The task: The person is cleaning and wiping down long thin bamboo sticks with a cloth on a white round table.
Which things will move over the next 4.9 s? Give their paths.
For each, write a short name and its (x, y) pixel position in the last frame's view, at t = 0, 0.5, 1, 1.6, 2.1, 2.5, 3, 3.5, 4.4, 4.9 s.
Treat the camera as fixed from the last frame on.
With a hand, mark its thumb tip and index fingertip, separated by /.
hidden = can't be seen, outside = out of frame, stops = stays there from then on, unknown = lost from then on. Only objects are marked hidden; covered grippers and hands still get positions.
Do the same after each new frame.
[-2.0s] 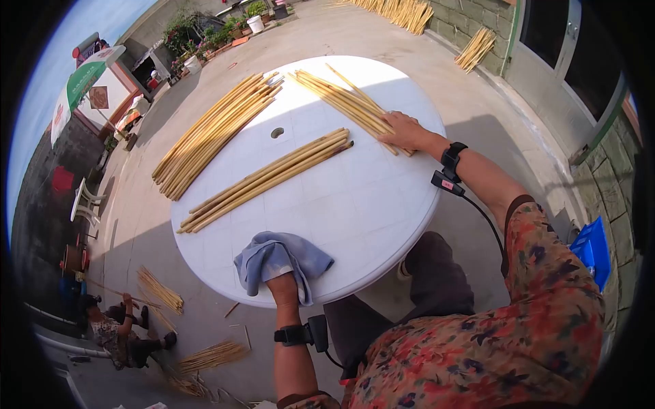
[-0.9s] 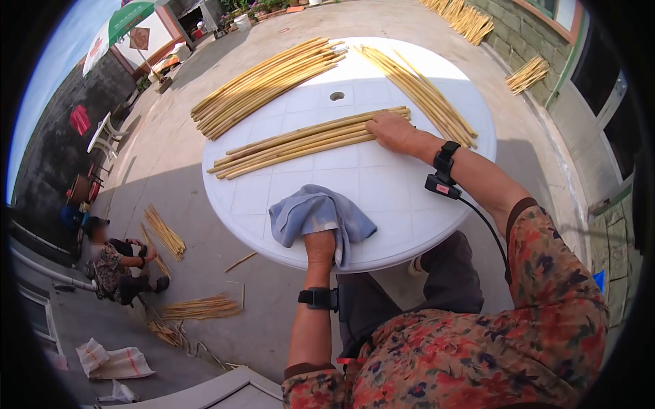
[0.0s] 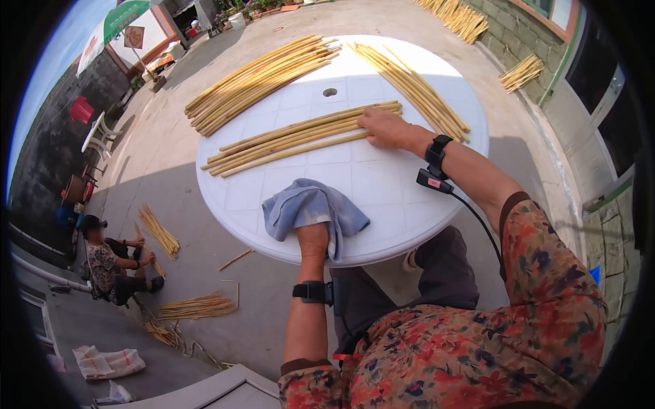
blue-grey cloth: (311, 207) (312, 205) (327, 205) (354, 201) (354, 201) (352, 196) (350, 196) (350, 193) (355, 202) (361, 209)
pair of long thin bamboo sticks: (305, 146) (305, 154) (321, 146) (337, 190) (332, 179) (372, 195) (384, 206) (407, 219) (439, 186) (359, 168)
left hand: (322, 203)/(313, 189) (319, 198)/(311, 185) (300, 198)/(318, 182) (350, 187)/(357, 187) (353, 182)/(358, 186) (361, 180)/(364, 179) (364, 183)/(368, 183) (362, 182)/(368, 180) (326, 192)/(344, 178) (346, 195)/(362, 184)
right hand: (370, 133)/(365, 124) (373, 138)/(368, 134) (399, 193)/(398, 194) (402, 230)/(392, 245) (400, 245)/(396, 252) (438, 265)/(431, 267) (448, 274)/(441, 275) (472, 291)/(467, 288) (491, 275)/(487, 273) (420, 228)/(409, 227)

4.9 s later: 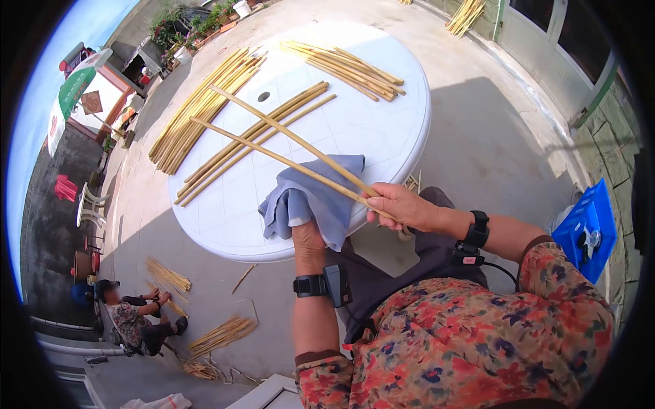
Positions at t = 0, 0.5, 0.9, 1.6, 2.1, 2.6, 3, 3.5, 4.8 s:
blue-grey cloth: (310, 197) (307, 196) (291, 190) (275, 194) (308, 200) (302, 198) (299, 196) (275, 191) (306, 146)
pair of long thin bamboo sticks: (305, 160) (282, 167) (313, 207) (393, 152) (284, 165) (282, 177) (272, 183) (347, 210) (441, 163)
left hand: (289, 189)/(305, 174) (306, 178)/(308, 172) (278, 181)/(283, 177) (250, 187)/(264, 174) (277, 192)/(299, 174) (294, 181)/(295, 175) (286, 186)/(291, 181) (263, 179)/(268, 176) (308, 167)/(308, 161)
right hand: (371, 198)/(362, 200) (352, 216)/(352, 207) (422, 238)/(414, 224) (493, 234)/(489, 220) (373, 190)/(360, 173) (354, 205)/(351, 192) (355, 226)/(352, 213) (463, 246)/(455, 235) (500, 223)/(498, 222)

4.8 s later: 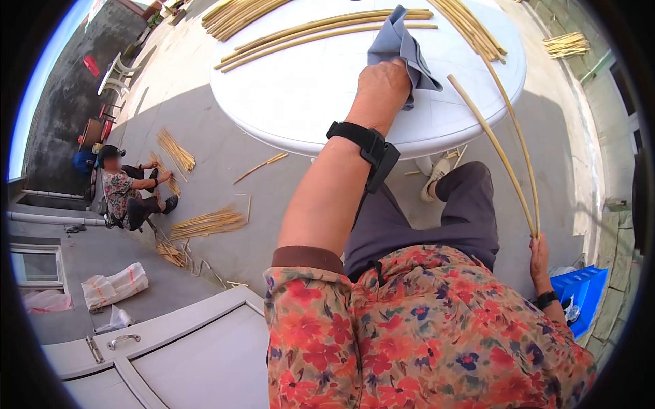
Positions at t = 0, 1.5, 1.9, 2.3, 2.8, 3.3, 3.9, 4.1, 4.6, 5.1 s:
blue-grey cloth: (401, 53) (352, 82) (348, 99) (365, 96) (367, 94) (352, 89) (347, 80) (344, 82) (363, 89) (370, 90)
pair of long thin bamboo sticks: (509, 148) (427, 69) (351, 47) (366, 48) (348, 63) (342, 79) (442, 156) (452, 162) (441, 92) (383, 44)
left hand: (395, 74)/(396, 69) (356, 62)/(362, 57) (333, 77)/(345, 70) (354, 73)/(361, 69) (366, 73)/(372, 70) (349, 78)/(358, 78) (342, 64)/(348, 64) (333, 64)/(343, 61) (338, 70)/(359, 66) (337, 70)/(361, 62)
right hand: (533, 237)/(531, 235) (493, 163)/(485, 163) (420, 94)/(425, 93) (425, 99)/(423, 91) (413, 107)/(412, 96) (406, 132)/(403, 106) (508, 239)/(506, 218) (519, 247)/(514, 230) (505, 196)/(491, 193) (451, 125)/(438, 124)

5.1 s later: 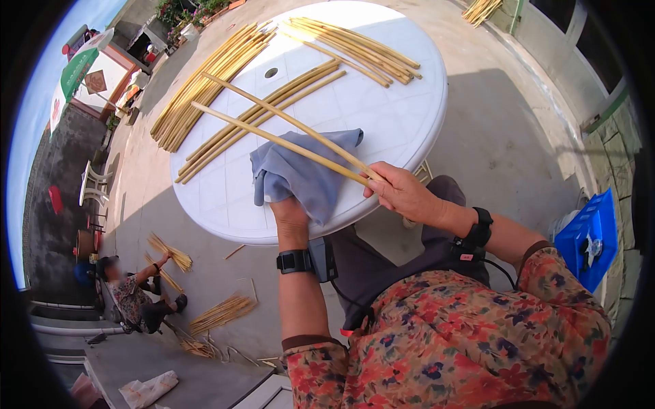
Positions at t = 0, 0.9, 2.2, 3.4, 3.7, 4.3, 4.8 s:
blue-grey cloth: (301, 171) (285, 175) (277, 178) (296, 172) (298, 174) (291, 173) (279, 174)
pair of long thin bamboo sticks: (291, 133) (274, 157) (380, 188) (300, 163) (296, 161) (297, 165) (286, 164)
left hand: (268, 166)/(285, 149) (280, 152)/(285, 148) (268, 162)/(272, 161) (309, 154)/(312, 132) (336, 154)/(321, 131) (292, 157)/(291, 146) (276, 157)/(283, 143)
right hand: (372, 178)/(363, 179) (335, 182)/(333, 175) (491, 234)/(483, 222) (371, 193)/(354, 177) (369, 194)/(352, 179) (358, 202)/(352, 197) (356, 205)/(356, 198)

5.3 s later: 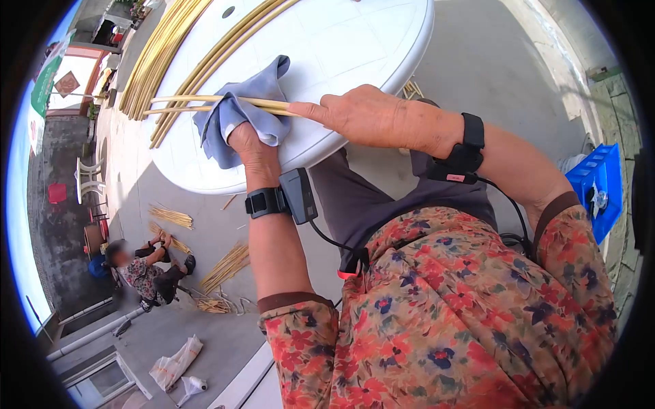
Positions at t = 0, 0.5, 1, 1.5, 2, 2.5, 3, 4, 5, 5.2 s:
blue-grey cloth: (243, 112) (235, 112) (233, 119) (230, 118) (235, 113) (243, 81) (254, 77) (246, 102) (277, 122) (300, 135)
pair of long thin bamboo sticks: (227, 103) (232, 105) (225, 109) (224, 108) (235, 107) (251, 78) (264, 68) (390, 57) outside (451, 41)
left hand: (233, 95)/(243, 85) (228, 91)/(234, 89) (218, 101)/(232, 91) (213, 101)/(228, 87) (221, 94)/(235, 81) (257, 63)/(245, 60) (262, 59)/(267, 53) (223, 99)/(237, 82) (323, 123)/(329, 105) (332, 140)/(346, 120)
right hand: (332, 121)/(294, 105) (330, 119)/(302, 95) (321, 123)/(305, 108) (322, 128)/(305, 110) (321, 123)/(307, 109) (338, 117)/(326, 103) (361, 114)/(348, 99) (500, 174)/(494, 152) (459, 52)/(440, 23) (454, 43)/(436, 29)

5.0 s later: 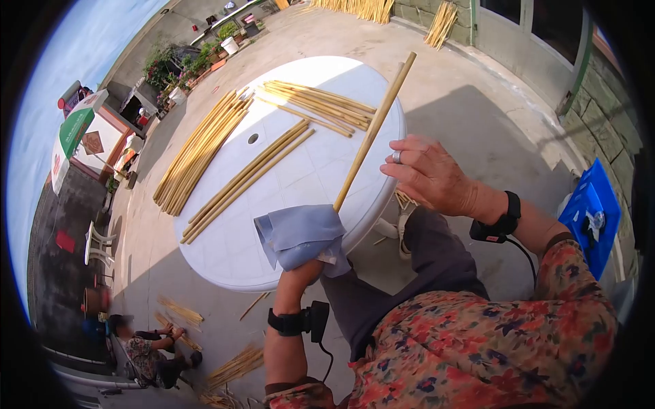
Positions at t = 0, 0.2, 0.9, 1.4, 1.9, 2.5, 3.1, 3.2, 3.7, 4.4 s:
blue-grey cloth: (301, 235) (317, 244) (242, 291) (291, 227) (300, 227) (302, 231) (264, 229) (263, 228) (286, 233) (289, 233)
pair of long thin bamboo sticks: (375, 125) (406, 169) (385, 194) (298, 166) (292, 208) (273, 216) (344, 252) (365, 253) (294, 175) (275, 223)
left hand: (331, 236)/(335, 223) (338, 248)/(346, 233) (259, 282)/(251, 277) (254, 232)/(266, 213) (288, 216)/(292, 210) (282, 217)/(289, 212) (262, 220)/(266, 218) (250, 222)/(258, 219) (252, 233)/(265, 215) (272, 218)/(278, 213)
right hand: (405, 179)/(391, 166) (406, 171)/(394, 165) (473, 158)/(465, 149) (367, 212)/(354, 213) (330, 235)/(331, 241) (332, 251)/(328, 250) (436, 257)/(426, 244) (458, 258)/(447, 247) (398, 213)/(387, 193) (327, 240)/(329, 234)

